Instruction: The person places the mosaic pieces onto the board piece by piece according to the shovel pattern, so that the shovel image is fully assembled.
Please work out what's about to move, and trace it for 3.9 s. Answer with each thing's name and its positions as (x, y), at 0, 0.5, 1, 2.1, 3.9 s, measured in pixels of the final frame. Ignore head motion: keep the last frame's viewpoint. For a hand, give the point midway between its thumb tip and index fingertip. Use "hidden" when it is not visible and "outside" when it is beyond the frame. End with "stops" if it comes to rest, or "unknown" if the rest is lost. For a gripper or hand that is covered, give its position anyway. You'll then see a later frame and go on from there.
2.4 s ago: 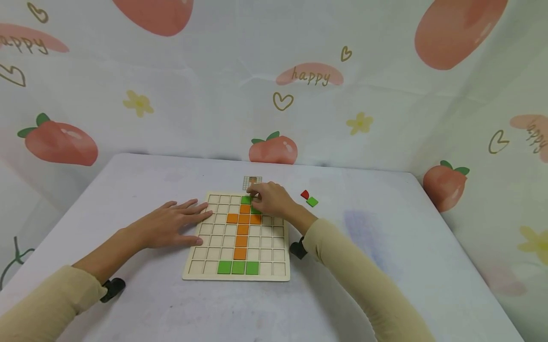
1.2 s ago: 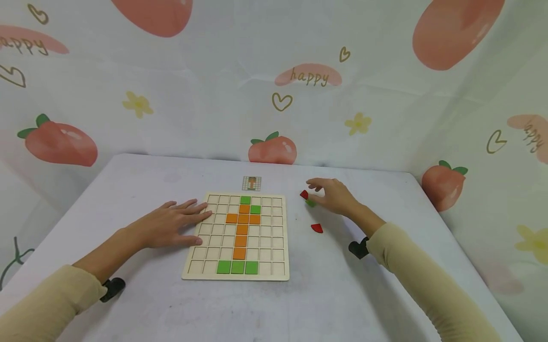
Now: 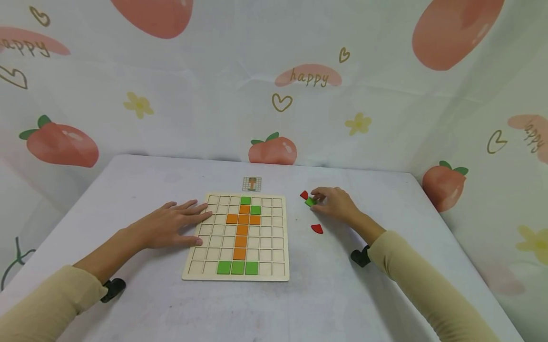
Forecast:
green square tile: (310, 202) (302, 203) (280, 200) (236, 207) (234, 209)
right hand: (309, 203) (301, 204) (279, 200) (232, 208) (243, 202)

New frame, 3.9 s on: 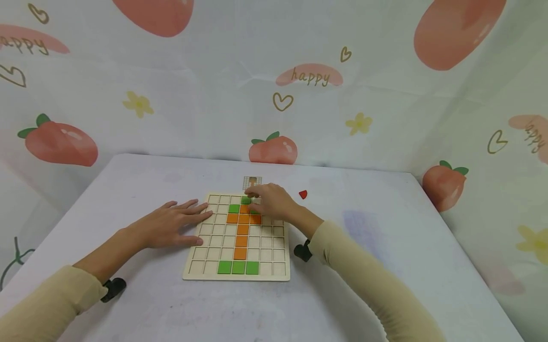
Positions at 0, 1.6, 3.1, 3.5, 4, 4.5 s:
red quarter-circle tile: (303, 194) (300, 194) (259, 199) stops
right hand: (243, 201) (297, 192) (253, 198) stops

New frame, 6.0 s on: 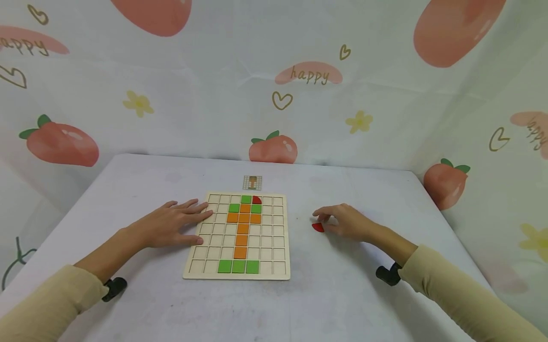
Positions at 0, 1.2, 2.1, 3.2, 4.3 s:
red quarter-circle tile: (318, 227) (304, 221) (268, 200) (238, 196) (235, 200)
right hand: (318, 223) (300, 219) (264, 199) (234, 196) (242, 191)

